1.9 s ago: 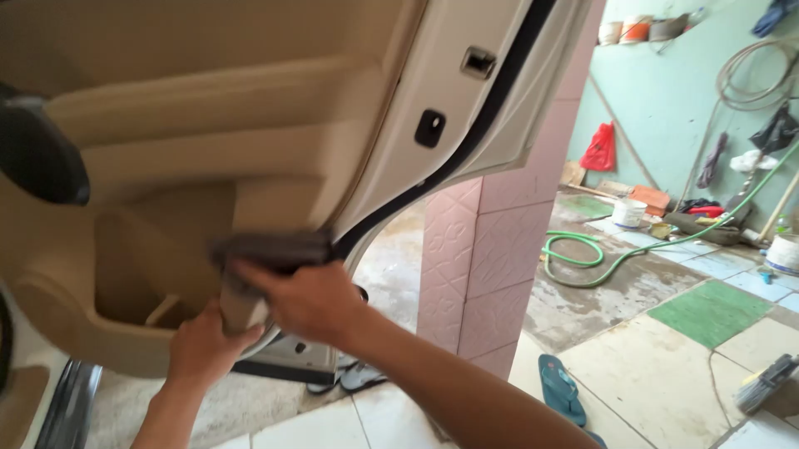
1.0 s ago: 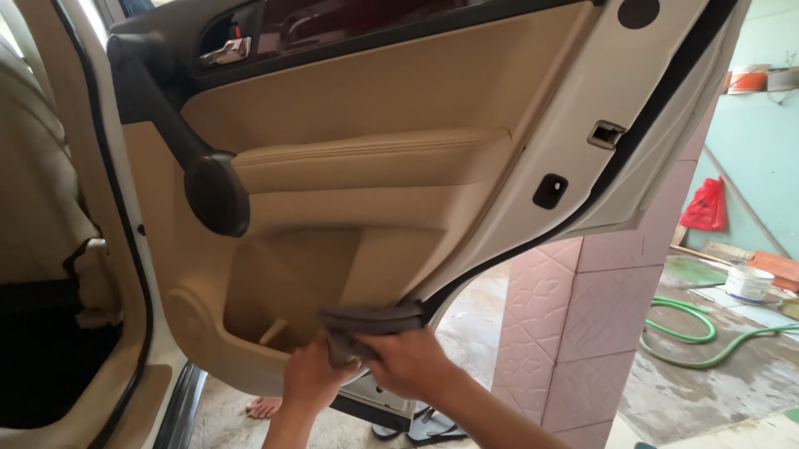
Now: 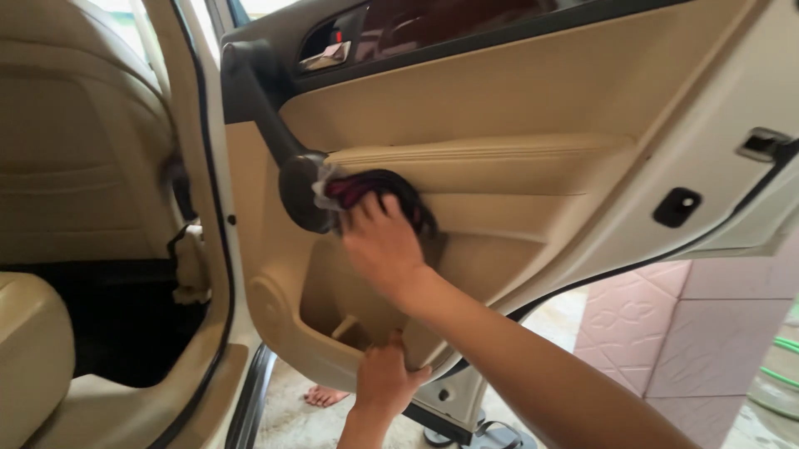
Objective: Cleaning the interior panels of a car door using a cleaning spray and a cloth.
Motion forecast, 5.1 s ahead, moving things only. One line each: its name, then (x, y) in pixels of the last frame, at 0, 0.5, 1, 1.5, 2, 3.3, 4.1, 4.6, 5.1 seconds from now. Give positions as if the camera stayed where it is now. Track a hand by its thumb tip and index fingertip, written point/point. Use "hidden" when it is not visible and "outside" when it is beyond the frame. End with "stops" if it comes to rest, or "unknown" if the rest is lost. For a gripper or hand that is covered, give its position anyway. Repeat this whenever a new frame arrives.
grey microfiber cloth: (372, 200) (472, 183) (366, 203) (406, 407) outside outside (517, 294) (571, 284) (643, 310)
left hand: (429, 368)/(402, 338) (425, 373)/(394, 349) (423, 380)/(395, 352) outside outside outside (400, 121)/(372, 99) (419, 73)/(400, 36) (516, 72)/(480, 42)
right hand: (356, 237)/(353, 214) (447, 247)/(437, 213) (394, 265)/(371, 229) outside/(396, 428) outside outside (539, 316)/(538, 252) (578, 305)/(566, 246) (697, 334)/(650, 286)

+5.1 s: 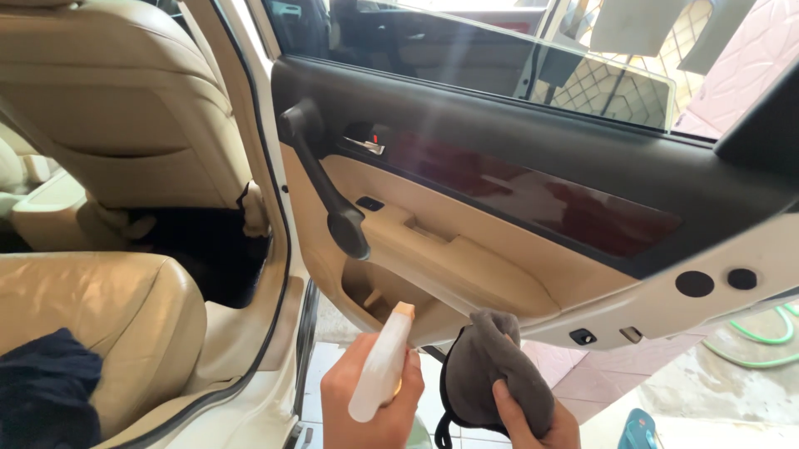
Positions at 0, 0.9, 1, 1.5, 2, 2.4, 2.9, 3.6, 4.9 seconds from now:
grey microfiber cloth: (491, 372) (570, 407) (569, 409) (550, 424) (531, 416) (459, 416) (287, 364) (130, 323) (303, 290)
pale green spray bottle: (388, 380) outside outside outside outside outside (164, 343) outside (223, 207)
left hand: (414, 363)/(408, 342) (466, 387)/(454, 361) (441, 382)/(427, 363) (432, 397)/(421, 393) (441, 407)/(418, 395) (373, 392)/(371, 411) (207, 316)/(202, 335) (27, 369)/outside (285, 256)/(304, 262)
right hand: (500, 391)/(503, 356) (589, 410)/(585, 380) (587, 413)/(583, 384) (572, 430)/(563, 399) (559, 415)/(543, 382) (488, 395)/(471, 385) (305, 337)/(298, 334) (157, 286)/(142, 296) (323, 255)/(309, 256)

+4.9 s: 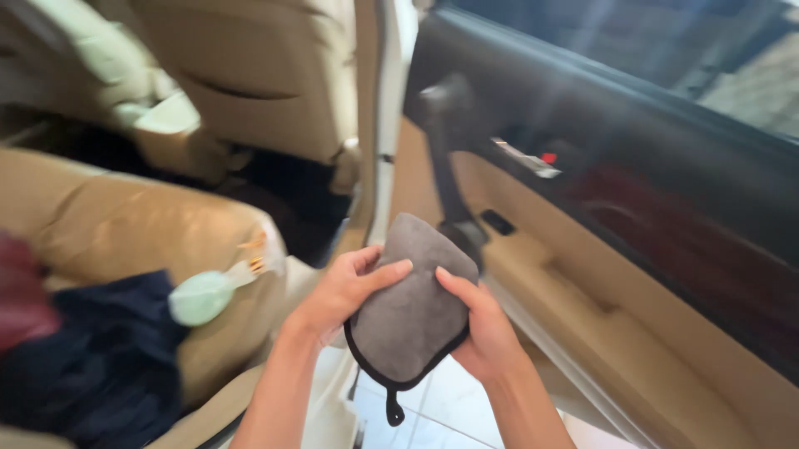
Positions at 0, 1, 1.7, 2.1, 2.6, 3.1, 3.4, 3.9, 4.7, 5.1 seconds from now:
grey microfiber cloth: (409, 303) outside (737, 235) (748, 254) (636, 187) (603, 184) (678, 221) (651, 206) (601, 177) (580, 109)
left hand: (400, 260)/(413, 263) (683, 145)/(710, 116) (678, 279)/(685, 251) (797, 324)/(770, 242) (696, 228)/(651, 167) (654, 226)/(623, 165) (672, 286)/(708, 230) (640, 265)/(683, 217) (643, 226)/(611, 168) (623, 147)/(602, 95)
right hand: (445, 271)/(422, 259) (673, 305)/(774, 278) (703, 322)/(767, 239) outside outside outside outside outside outside outside

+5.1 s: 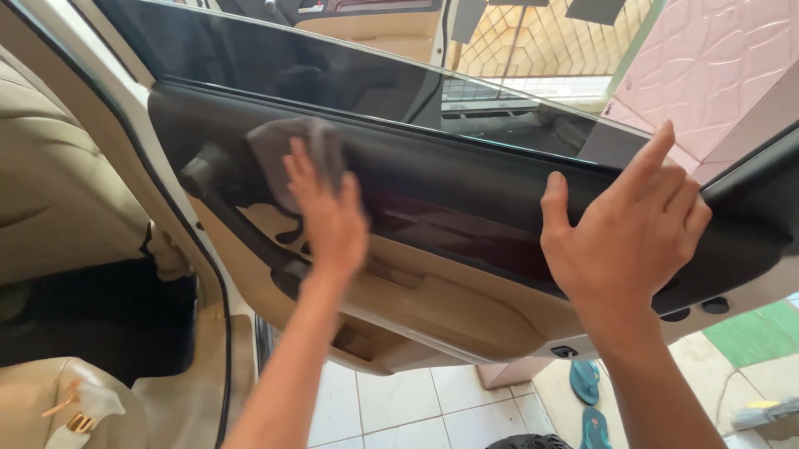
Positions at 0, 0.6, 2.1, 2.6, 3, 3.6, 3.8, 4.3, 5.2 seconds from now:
grey microfiber cloth: (296, 160) (455, 179) (372, 274) (342, 268) (365, 270) (344, 273) (351, 271) (379, 269) (340, 297)
left hand: (347, 177)/(310, 141) (492, 234)/(501, 180) (397, 310)/(384, 280) (382, 290)/(375, 268) (406, 282)/(400, 294) (391, 289)/(375, 268) (404, 279)/(390, 295) (383, 252)/(378, 265) (369, 301)/(373, 292)
right hand: (562, 184)/(671, 133) (584, 180)/(631, 130) (570, 202)/(647, 140) (574, 207)/(612, 191) (581, 220)/(620, 180) (586, 221)/(606, 220) (584, 226)/(600, 223) (585, 229)/(623, 183) (579, 234)/(623, 184)

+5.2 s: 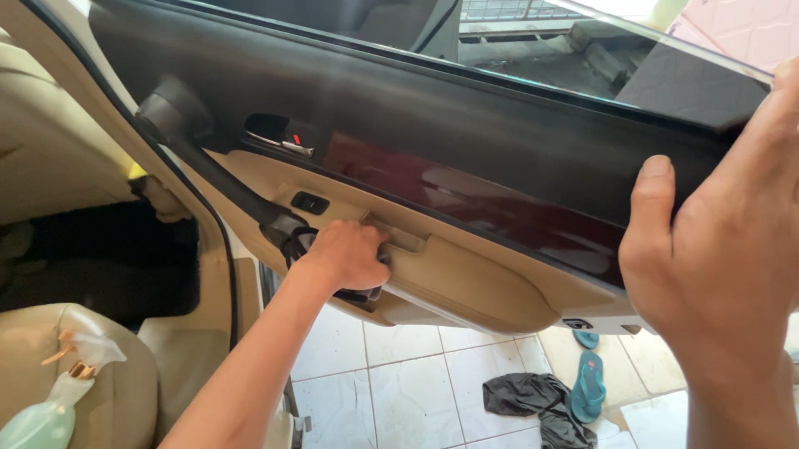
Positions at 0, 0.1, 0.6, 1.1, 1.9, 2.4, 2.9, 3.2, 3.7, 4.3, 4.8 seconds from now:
grey microfiber cloth: (340, 262) (340, 262) (338, 266) (261, 198) (331, 220) (335, 239) (388, 247) (350, 243) (464, 284) (438, 277) (457, 351)
left hand: (374, 267)/(380, 253) (376, 266)/(383, 250) (371, 263)/(374, 249) (229, 184)/(247, 180) (381, 247)/(378, 230) (399, 244)/(382, 242) (429, 270)/(418, 250) (415, 243)/(401, 246) (503, 323)/(511, 289) (474, 314)/(473, 289) (433, 364)/(427, 342)
right hand: (674, 194)/(788, 118) (674, 193)/(790, 113) (655, 182)/(796, 86) (664, 181)/(735, 147) (648, 202)/(643, 233) (640, 184)/(703, 156) (633, 190)/(753, 103) (631, 174)/(775, 107) (641, 184)/(759, 115) (672, 204)/(774, 137) (676, 214)/outside

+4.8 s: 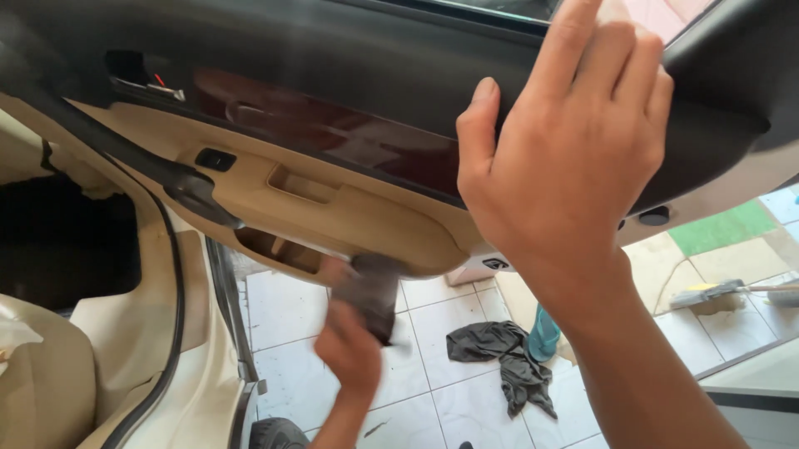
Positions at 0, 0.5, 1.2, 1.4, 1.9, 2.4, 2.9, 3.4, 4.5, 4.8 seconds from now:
grey microfiber cloth: (371, 294) (332, 299) (408, 233) (355, 209) (211, 165) (211, 176) (218, 179) (227, 177) (147, 199) (280, 111)
left hand: (344, 306)/(343, 288) (265, 277)/(307, 252) (162, 190)/(168, 189) (137, 161)/(143, 153) (120, 155)/(158, 147) (122, 152)/(161, 149) (113, 154)/(153, 152) (130, 157)/(143, 148) (38, 137)/(90, 135) (73, 115)/(97, 114)
right hand: (508, 112)/outside (433, 253)/(426, 201) (388, 263)/(413, 238) (325, 246)/(330, 210) (149, 177)/(172, 149) (158, 196)/(162, 145) (180, 201)/(172, 145) (198, 199)/(196, 150) (106, 163)/(143, 171) (222, 111)/(256, 95)

